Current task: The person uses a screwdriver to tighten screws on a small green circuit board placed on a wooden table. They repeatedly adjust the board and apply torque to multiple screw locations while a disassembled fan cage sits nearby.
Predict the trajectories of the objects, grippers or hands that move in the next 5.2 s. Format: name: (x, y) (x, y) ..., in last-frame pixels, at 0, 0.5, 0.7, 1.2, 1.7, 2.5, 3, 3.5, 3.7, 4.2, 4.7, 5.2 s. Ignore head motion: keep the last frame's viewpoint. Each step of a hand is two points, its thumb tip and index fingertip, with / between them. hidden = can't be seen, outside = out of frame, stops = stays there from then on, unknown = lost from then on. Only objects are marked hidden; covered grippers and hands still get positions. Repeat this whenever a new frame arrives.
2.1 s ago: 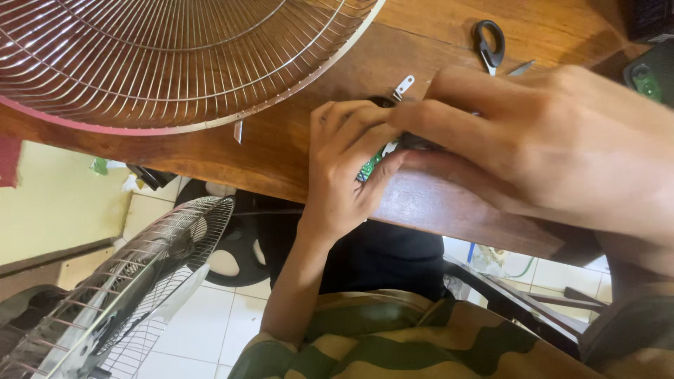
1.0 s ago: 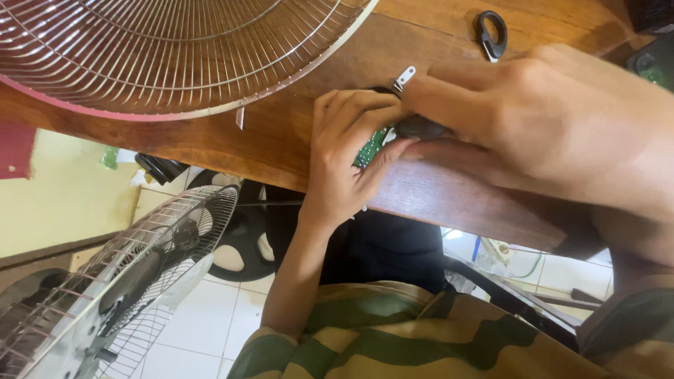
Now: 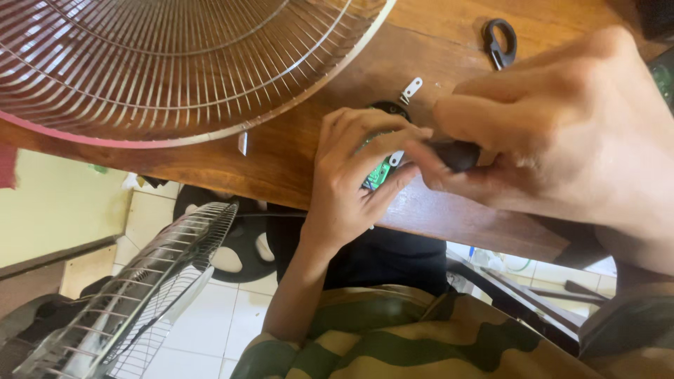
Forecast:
black-handled screwdriver: (451, 155) (437, 137) (435, 131) (424, 147) (440, 133) (440, 151) (451, 145) (437, 141) (447, 140) (436, 142) (423, 152) (441, 146)
left hand: (422, 168)/(421, 131) (427, 171)/(412, 124) (427, 169)/(414, 125) (411, 169)/(413, 131) (429, 165)/(419, 127) (421, 160)/(425, 130) (439, 173)/(416, 133) (421, 154)/(417, 124) (425, 159)/(427, 128) (427, 159)/(419, 127) (420, 162)/(417, 130) (447, 167)/(420, 128)
right hand: (424, 171)/(447, 129) (431, 167)/(439, 121) (428, 141)/(469, 113) (409, 167)/(454, 129) (441, 157)/(468, 116) (431, 185)/(444, 119) (441, 188)/(457, 129) (437, 192)/(436, 123) (454, 175)/(455, 128) (440, 181)/(451, 124) (453, 177)/(417, 129) (458, 180)/(450, 132)

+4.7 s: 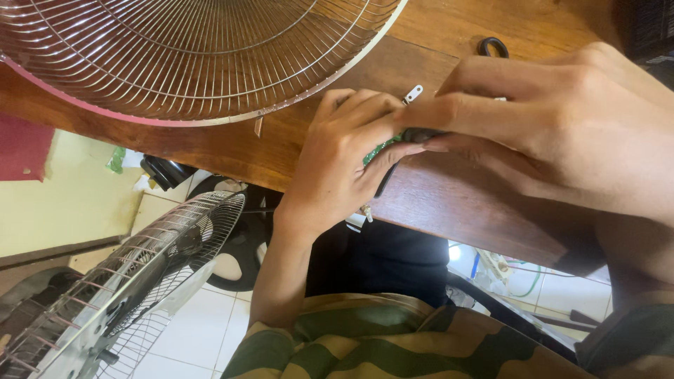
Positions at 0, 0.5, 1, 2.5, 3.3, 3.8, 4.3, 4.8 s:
black-handled screwdriver: (419, 135) (435, 129) (431, 126) (444, 134) (442, 129) (449, 138) (434, 124) (440, 126)
left hand: (418, 151)/(416, 120) (441, 156)/(418, 118) (425, 143)/(418, 126) (432, 148)/(427, 123) (432, 177)/(434, 123) (432, 155)/(433, 124) (422, 143)/(428, 110) (441, 160)/(439, 109)
right hand: (445, 159)/(414, 113) (449, 161)/(443, 117) (448, 166)/(433, 96) (459, 176)/(445, 119) (463, 157)/(462, 110) (458, 173)/(467, 128) (459, 151)/(425, 103) (470, 151)/(457, 114)

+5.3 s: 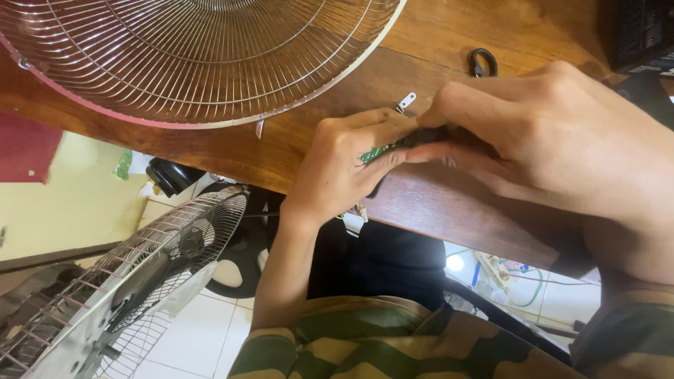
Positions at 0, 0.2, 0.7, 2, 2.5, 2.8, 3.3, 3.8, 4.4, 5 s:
black-handled screwdriver: (423, 137) (437, 116) (440, 114) (372, 45) (404, 134) (401, 139) (468, 98) (425, 111) (452, 92) (451, 108)
left hand: (412, 153)/(417, 118) (420, 147)/(421, 124) (410, 138)/(418, 128) (382, 52)/(378, 25) (416, 148)/(413, 120) (412, 144)/(407, 115) (369, 153)/(366, 132) (338, 144)/(328, 137) (365, 168)/(342, 143) (395, 181)/(381, 156)
right hand: (436, 162)/(448, 127) (430, 143)/(465, 109) (413, 121)/(479, 112) (398, 132)/(394, 120) (411, 157)/(417, 162) (406, 168)/(422, 147) (443, 101)/(453, 114) (406, 120)/(408, 107) (416, 102)/(430, 94) (427, 110)/(445, 104)

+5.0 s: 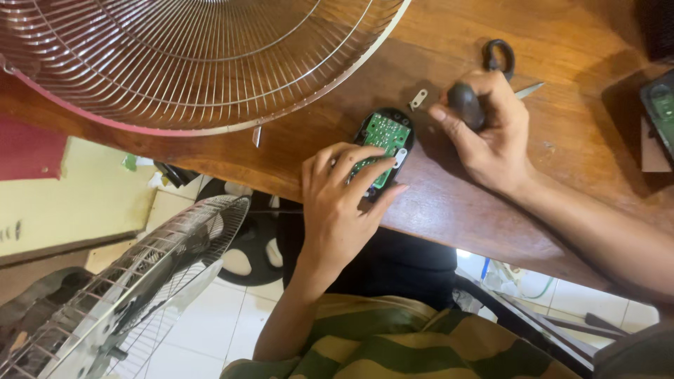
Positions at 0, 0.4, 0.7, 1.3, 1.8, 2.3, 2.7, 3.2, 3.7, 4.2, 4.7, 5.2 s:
black-handled screwdriver: (468, 108) (454, 162) (439, 169) (430, 173) (434, 182) (440, 162) (430, 183) (430, 179) (498, 92) (479, 78) (451, 102) (448, 106)
right hand: (441, 110)/(461, 104) (426, 161)/(428, 148) (428, 175)/(416, 162) (418, 181)/(409, 164) (425, 180)/(411, 167) (426, 170)/(416, 157) (417, 184)/(408, 171) (421, 183)/(410, 165) (486, 111)/(467, 129) (464, 83)/(462, 121) (439, 109)/(445, 146) (435, 116)/(441, 150)

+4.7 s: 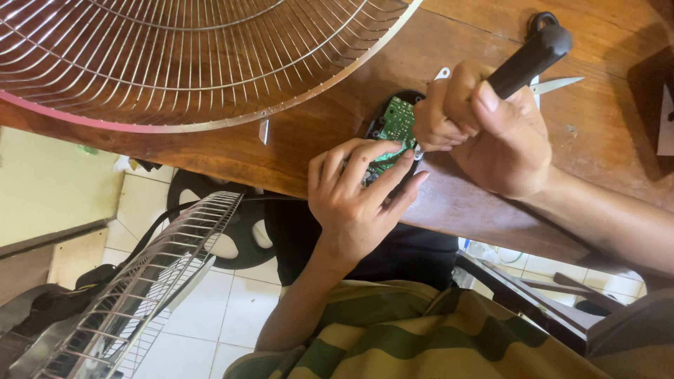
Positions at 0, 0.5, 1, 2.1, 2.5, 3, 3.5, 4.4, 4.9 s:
black-handled screwdriver: (501, 84) (498, 90) (493, 101) (567, 96) (565, 64) (596, 39) (532, 83) (518, 98) (511, 117)
left hand: (422, 174)/(408, 156) (421, 174)/(409, 156) (422, 173)/(409, 155) (419, 166)/(420, 158) (421, 162)/(421, 152) (421, 163)/(421, 151) (420, 159)/(413, 133) (417, 160)/(411, 140) (410, 169)/(401, 135)
right hand: (491, 95)/(482, 137) (485, 103)/(478, 142) (476, 119)/(469, 148) (607, 91)/(534, 126) (547, 68)/(518, 100) (576, 47)/(544, 107) (516, 86)/(498, 134) (501, 108)/(490, 145) (484, 128)/(479, 156)

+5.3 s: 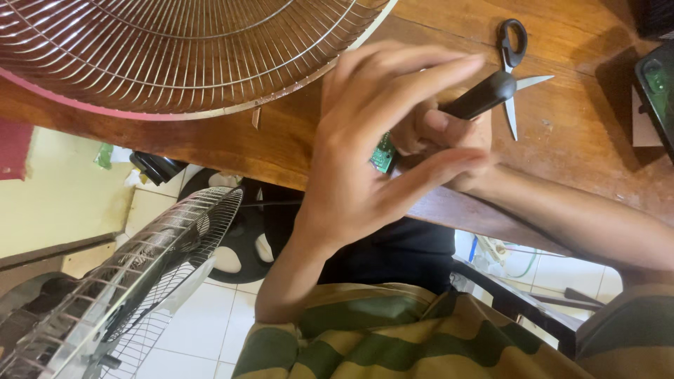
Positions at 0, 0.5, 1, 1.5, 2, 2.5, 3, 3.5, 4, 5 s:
black-handled screwdriver: (463, 106) (472, 105) (446, 114) (448, 119) (450, 126) (448, 120) (445, 122) (451, 125) (454, 124) (444, 125)
left hand: (477, 163)/(453, 83) (504, 117)/(507, 81) (489, 132)/(490, 78) (486, 134)/(482, 90) (483, 147)/(481, 92) (477, 142)/(477, 91) (480, 157)/(470, 99) (472, 146)/(466, 93) (478, 147)/(472, 92) (464, 151)/(462, 96)
right hand: (441, 117)/(437, 127) (483, 132)/(429, 87) (458, 142)/(441, 98) (450, 139)/(468, 107) (448, 156)/(438, 108) (460, 159)/(434, 115) (454, 158)/(432, 108) (446, 156)/(445, 119) (457, 161)/(432, 120) (434, 159)/(436, 126)

